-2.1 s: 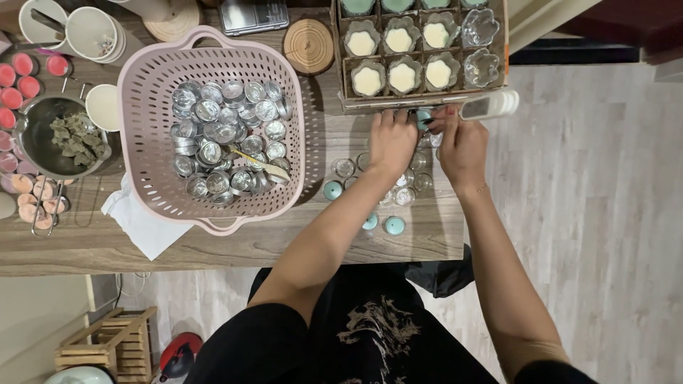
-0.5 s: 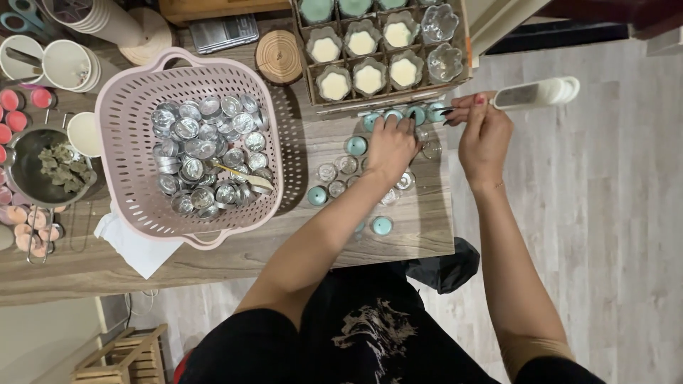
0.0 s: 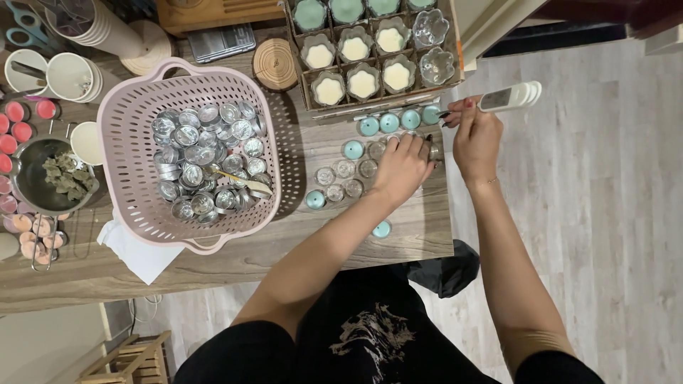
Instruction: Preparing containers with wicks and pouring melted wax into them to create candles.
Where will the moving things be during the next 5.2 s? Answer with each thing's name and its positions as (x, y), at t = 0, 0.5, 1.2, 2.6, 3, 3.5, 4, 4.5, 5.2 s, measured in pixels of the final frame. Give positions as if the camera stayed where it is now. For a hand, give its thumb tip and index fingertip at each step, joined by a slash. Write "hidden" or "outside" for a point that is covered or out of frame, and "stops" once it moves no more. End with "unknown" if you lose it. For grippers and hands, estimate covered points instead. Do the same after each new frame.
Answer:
white digital probe thermometer: (502, 99) (496, 101) (524, 111) (156, 292) (68, 317) (28, 369) (67, 324) (96, 313) (243, 296)
white paper tissue: (139, 252) (139, 252) (139, 252) (137, 228) (105, 242) (119, 241) stops
left hand: (431, 164)/(420, 148) (413, 143)/(426, 110) (414, 130)/(423, 99) (99, 244)/(72, 229) (69, 244)/(81, 224) (37, 249)/(86, 235) outside/(22, 227) (40, 257)/(72, 233) (234, 314)/(240, 312)
right hand: (470, 97)/(453, 109) (462, 103)/(449, 115) (478, 106)/(461, 117) (116, 259)/(117, 254) (53, 275)/(45, 267) (14, 309)/(16, 287) (62, 274)/(76, 256) (114, 281)/(106, 279) (302, 261)/(300, 246)

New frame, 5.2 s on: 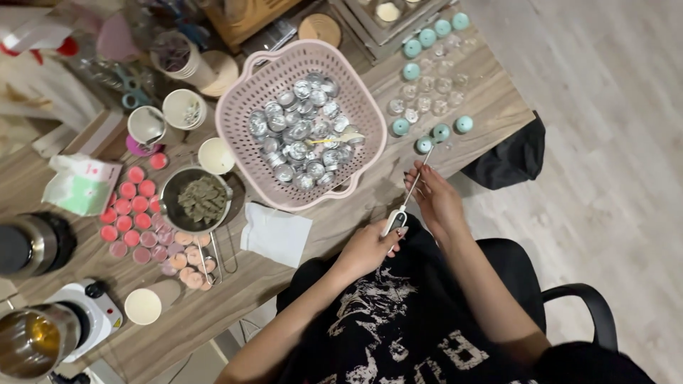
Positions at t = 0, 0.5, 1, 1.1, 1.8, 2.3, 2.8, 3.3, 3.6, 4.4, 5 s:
white digital probe thermometer: (396, 222) (391, 219) (389, 221) (389, 222) (390, 221) (388, 222) (388, 214) (347, 208) (198, 290) (135, 344) (129, 353)
white paper tissue: (275, 234) (275, 234) (275, 234) (275, 234) (275, 234) (275, 234) (275, 234) (275, 234) (275, 234) (270, 229) (249, 240)
left hand: (402, 231)/(402, 234) (401, 228)/(390, 234) (399, 228)/(383, 231) (401, 227)/(387, 233) (406, 225)/(390, 240) (395, 227)/(402, 235) (393, 225)/(400, 234) (351, 222)/(361, 225) (184, 292)/(227, 281) (115, 353)/(152, 351) (109, 362)/(148, 359)
right hand: (427, 169)/(415, 164) (420, 159)/(413, 157) (412, 158)/(404, 159) (413, 158)/(406, 159) (424, 154)/(415, 154) (421, 157)/(413, 156) (426, 147)/(427, 147) (425, 149)/(425, 147) (307, 247)/(308, 234) (294, 235)/(288, 226) (253, 231)/(262, 224)

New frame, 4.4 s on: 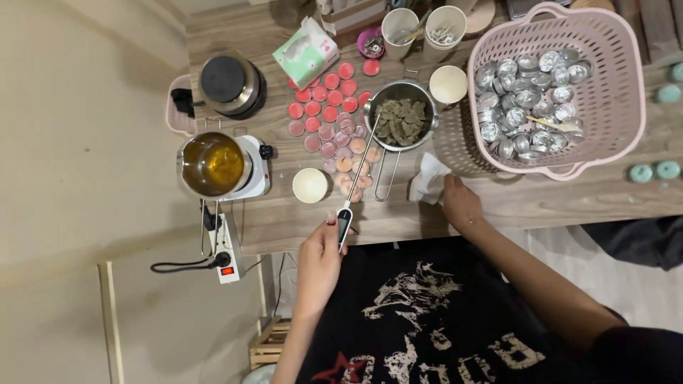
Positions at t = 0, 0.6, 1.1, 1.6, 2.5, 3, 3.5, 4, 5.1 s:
white digital probe thermometer: (344, 222) (330, 232) (326, 237) (345, 235) (354, 232) (360, 231) (332, 228) (350, 198) (523, 182)
white paper tissue: (430, 179) (422, 179) (423, 176) (433, 183) (453, 171) (445, 140) (481, 114) (428, 167) (514, 174)
left hand: (332, 221)/(350, 235) (323, 226)/(341, 241) (321, 229)/(338, 246) (336, 228)/(346, 248) (332, 222)/(339, 248) (344, 214)/(349, 235) (322, 223)/(332, 228) (336, 191)/(354, 199) (464, 175)/(480, 195)
right hand: (451, 195)/(449, 184) (430, 172)/(440, 170) (437, 158)/(440, 156) (441, 181)/(443, 174) (472, 155)/(458, 153) (461, 141)/(455, 159) (487, 125)/(475, 137) (439, 166)/(452, 165) outside

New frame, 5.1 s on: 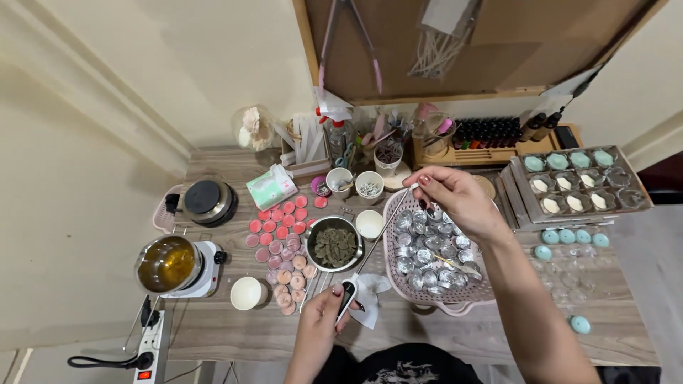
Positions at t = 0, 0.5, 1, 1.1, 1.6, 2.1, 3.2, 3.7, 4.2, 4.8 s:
white digital probe thermometer: (348, 293) (355, 285) (358, 124) (392, 89) (412, 19) outside hidden hidden hidden hidden
white paper tissue: (369, 298) (369, 298) (369, 298) (369, 298) (369, 298) (369, 298) (281, 306) (235, 337) (352, 290) (332, 287)
left hand: (337, 289)/(355, 309) (340, 282)/(353, 306) (355, 101)/(348, 71) (340, 65)/(322, 25) (263, 267)/(233, 252) (226, 305)/(215, 285) (235, 332)/(228, 302) (234, 335)/(242, 317) (245, 331)/(248, 276) (262, 259)/(258, 235)
right hand: (423, 183)/(408, 182) (426, 198)/(417, 202) (410, 197)/(400, 201) (410, 168)/(401, 178) (419, 103)/(409, 109) (412, 94)/(414, 87) (320, 301)/(314, 297) (253, 332)/(240, 330) (358, 300)/(376, 286) (339, 171)/(345, 168)

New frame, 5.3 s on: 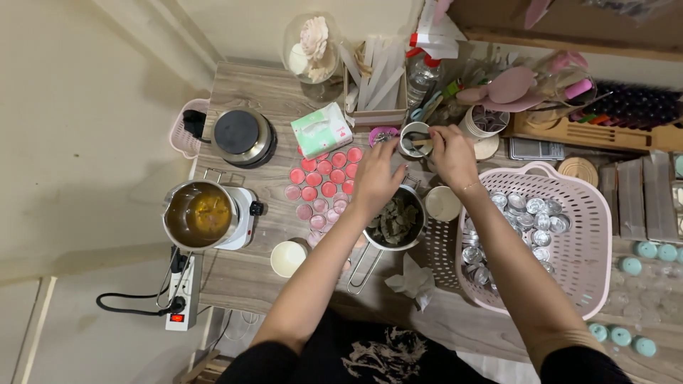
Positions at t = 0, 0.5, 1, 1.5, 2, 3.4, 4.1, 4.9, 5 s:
metal spoon: (420, 138) (422, 136) (424, 134) (451, 135) (343, 160) (216, 212) (218, 203) (215, 221) (217, 208)
steel melting pot of yellow wax: (200, 214) (200, 214) (200, 214) (200, 214) (200, 214) (242, 203) (244, 205) (236, 205) (235, 205)
left hand: (403, 167)/(394, 138) (422, 148)/(418, 127) (414, 135)/(410, 132) (416, 141)/(415, 127) (304, 242)/(283, 224) (231, 270)/(241, 269) (237, 268)/(243, 272) (228, 263)/(234, 269) (227, 263)/(233, 269)
right hand: (435, 132)/(430, 128) (431, 117)/(429, 119) (440, 126)/(436, 126) (477, 147)/(468, 139) (395, 162)/(384, 151) (237, 226)/(214, 214) (241, 210)/(224, 201) (241, 227)/(232, 217) (242, 222)/(230, 211)

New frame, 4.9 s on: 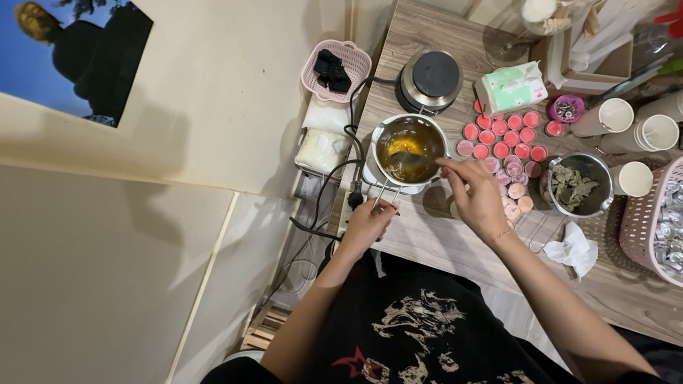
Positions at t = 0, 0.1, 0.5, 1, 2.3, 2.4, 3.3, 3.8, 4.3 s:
metal spoon: (416, 160) (427, 147) (425, 155) (406, 165) (404, 178) (403, 177) (430, 178) (481, 172) (488, 169)
steel melting pot of yellow wax: (410, 150) (410, 150) (412, 149) (409, 148) (409, 151) (409, 150) (421, 148) (475, 152) (487, 151)
left hand: (396, 206)/(394, 214) (397, 206)/(394, 214) (397, 205)/(394, 213) (398, 202)/(393, 212) (399, 204)/(396, 214) (399, 205)/(396, 214) (407, 207)/(399, 218) (456, 211)/(445, 222) (465, 211)/(459, 220)
right hand: (450, 173)/(440, 161) (453, 168)/(444, 154) (456, 168)/(450, 158) (430, 186)/(426, 175) (425, 205)/(418, 188) (426, 204)/(419, 187) (454, 201)/(448, 185) (528, 190)/(509, 180) (537, 185)/(518, 177)

